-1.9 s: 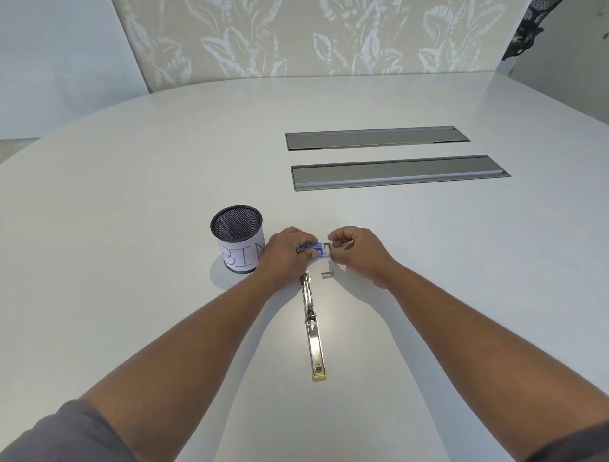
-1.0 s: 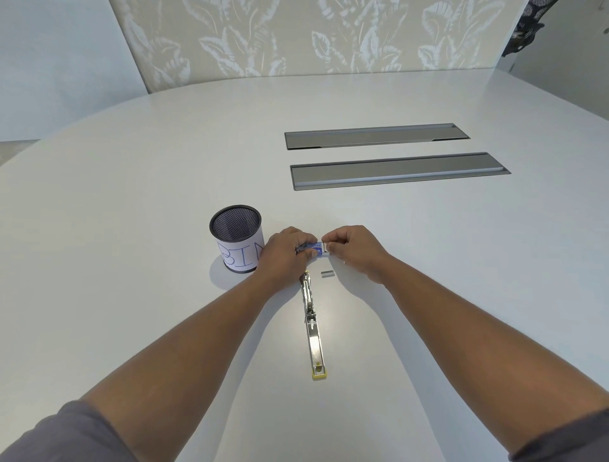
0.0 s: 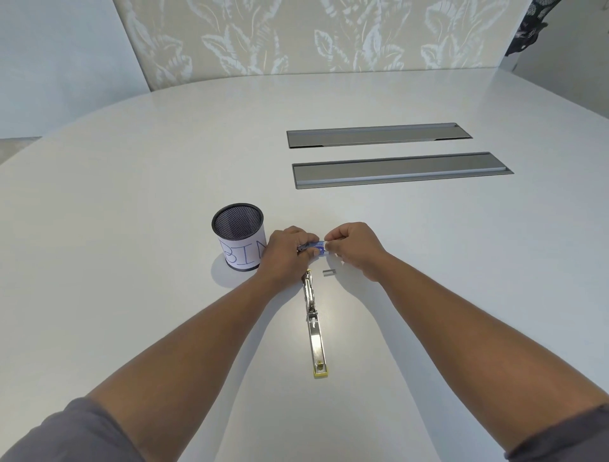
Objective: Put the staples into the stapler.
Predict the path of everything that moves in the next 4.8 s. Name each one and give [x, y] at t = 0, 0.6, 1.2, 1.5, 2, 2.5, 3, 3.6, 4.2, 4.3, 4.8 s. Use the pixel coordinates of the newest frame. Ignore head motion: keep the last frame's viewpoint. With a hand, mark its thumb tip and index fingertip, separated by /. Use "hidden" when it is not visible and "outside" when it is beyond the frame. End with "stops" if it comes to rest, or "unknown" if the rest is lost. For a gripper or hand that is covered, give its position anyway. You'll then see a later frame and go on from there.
strip of staples: [329, 272] [329, 272] [329, 272] [329, 272] [329, 272] [329, 272] [327, 278] [313, 277] [311, 277] [310, 277] [303, 275]
left hand: [314, 249]/[317, 239] [314, 252]/[315, 240] [320, 251]/[319, 239] [320, 251]/[317, 241] [318, 250]/[313, 251] [303, 254]/[311, 245] [292, 273]/[302, 266] [304, 280]/[308, 271] [306, 283]/[308, 273] [308, 284]/[309, 278] [302, 280]/[299, 282]
right hand: [328, 247]/[326, 246] [328, 249]/[330, 246] [328, 248]/[326, 244] [327, 248]/[326, 244] [328, 246]/[327, 242] [336, 257]/[332, 249] [329, 280]/[327, 274] [321, 281]/[320, 273] [315, 279]/[318, 276] [316, 279]/[318, 277] [331, 299]/[320, 292]

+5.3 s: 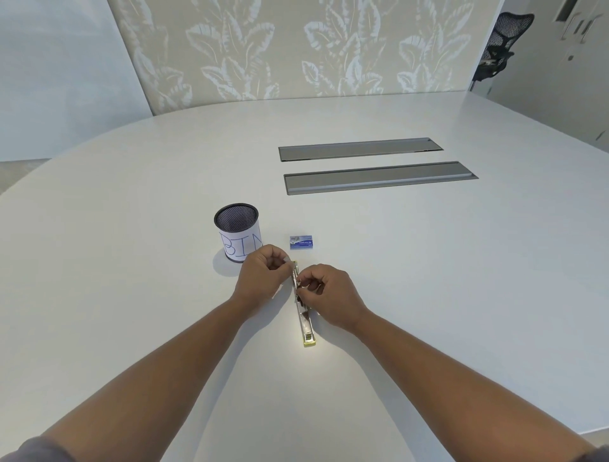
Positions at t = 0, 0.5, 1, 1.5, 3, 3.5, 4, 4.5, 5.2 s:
left hand: [293, 265]/[288, 265] [288, 264]/[290, 262] [294, 270]/[295, 269] [297, 272]/[299, 273] [295, 281]/[292, 263] [291, 271]/[292, 264] stops
right hand: [303, 292]/[299, 284] [306, 290]/[299, 282] [306, 290]/[301, 283] [305, 290]/[302, 282] [307, 290]/[304, 284] [305, 290]/[302, 282] [304, 284]/[300, 282] [300, 280]/[301, 282] [293, 285]/[300, 289]

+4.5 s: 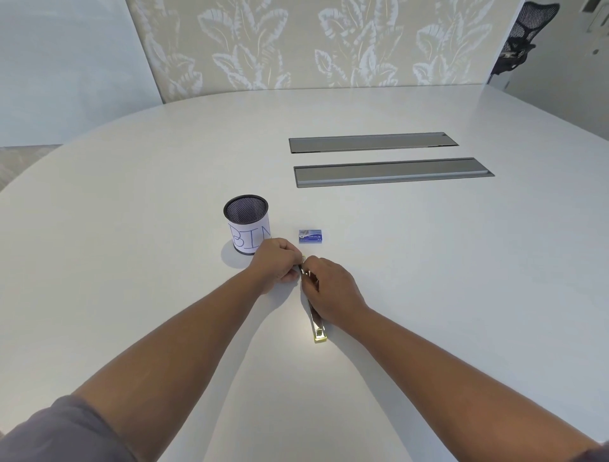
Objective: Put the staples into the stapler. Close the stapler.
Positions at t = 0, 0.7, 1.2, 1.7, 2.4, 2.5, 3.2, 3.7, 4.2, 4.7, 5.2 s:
metal and yellow stapler: [311, 300] [309, 299] [311, 294] [314, 290] [310, 282] [311, 281] [309, 261] [309, 269] stops
left hand: [297, 261]/[298, 259] [297, 263]/[298, 260] [297, 261]/[298, 261] [298, 262]/[297, 257] [304, 260]/[300, 254] [302, 258]/[298, 251] [313, 260]/[316, 251] [300, 244]/[299, 260] [300, 244]/[292, 263] stops
right hand: [309, 275]/[310, 277] [301, 280]/[309, 284] [304, 286]/[307, 283] [309, 288]/[308, 251] [314, 299]/[307, 268] [319, 302]/[313, 279] [309, 261]/[306, 234] [297, 281]/[300, 273] [301, 275]/[319, 281] stops

